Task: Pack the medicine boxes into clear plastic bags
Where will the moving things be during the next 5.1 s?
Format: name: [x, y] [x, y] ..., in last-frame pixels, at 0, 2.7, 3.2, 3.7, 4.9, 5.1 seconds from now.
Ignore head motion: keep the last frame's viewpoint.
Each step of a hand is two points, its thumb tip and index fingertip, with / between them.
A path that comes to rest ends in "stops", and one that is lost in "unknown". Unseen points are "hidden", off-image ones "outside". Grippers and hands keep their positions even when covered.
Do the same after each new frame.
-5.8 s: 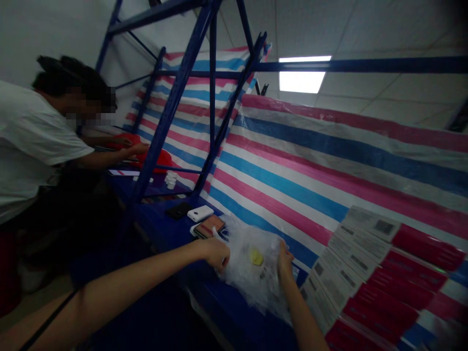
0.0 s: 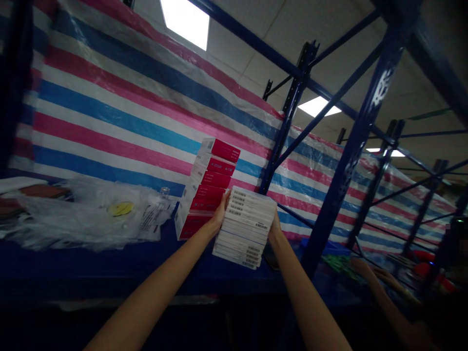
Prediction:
left hand: [225, 192]/[240, 198] [226, 201]/[239, 210] unknown
right hand: [270, 202]/[259, 208] [278, 224]/[261, 221] [274, 215]/[256, 217] [273, 203]/[258, 205] [260, 228]/[264, 216] [260, 228]/[264, 214]

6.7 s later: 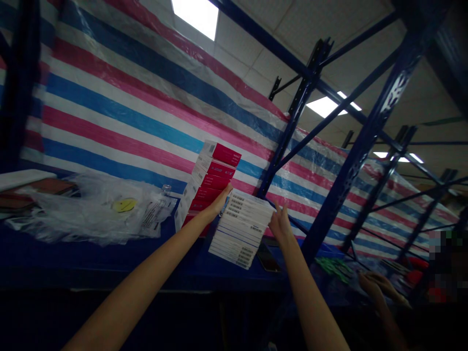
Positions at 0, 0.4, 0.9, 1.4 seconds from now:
right hand: [285, 202]/[272, 198] [275, 198]/[266, 194] [265, 211]/[250, 210] [261, 227]/[247, 223]

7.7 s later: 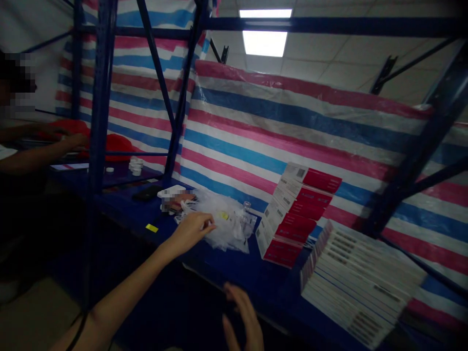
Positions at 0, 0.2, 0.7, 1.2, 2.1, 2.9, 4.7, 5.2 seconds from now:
clear plastic bag with smiley face: [227, 224] [224, 225] [226, 231] [226, 233] [227, 237] [228, 228] [251, 263] [248, 264]
red and white medicine box: [312, 177] [312, 177] [312, 177] [312, 177] [312, 177] [312, 177] [318, 176] [261, 255]
left hand: [214, 227]/[213, 225] [234, 255]/[244, 241] [219, 270]/[233, 265] [217, 254]/[225, 249] [227, 249]/[232, 248] unknown

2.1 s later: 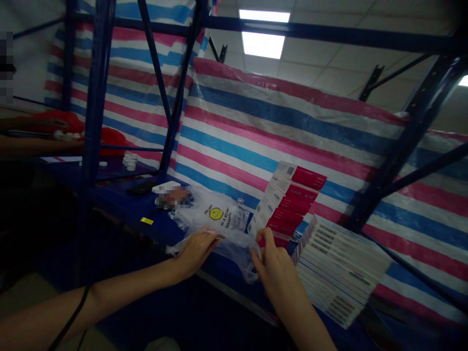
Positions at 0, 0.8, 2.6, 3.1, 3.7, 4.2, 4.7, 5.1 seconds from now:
clear plastic bag with smiley face: [219, 230] [221, 222] [242, 254] [238, 255] [234, 256] [231, 240] [232, 236] [232, 236]
red and white medicine box: [301, 176] [301, 176] [305, 174] [248, 239] [233, 242] [231, 246] stops
right hand: [253, 249]/[252, 244] [230, 232]/[227, 227] [296, 173]/[306, 177] [272, 249]/[262, 230] [240, 251]/[245, 238] [258, 259]/[257, 249] [274, 254]/[280, 249] [252, 233]/[246, 220]

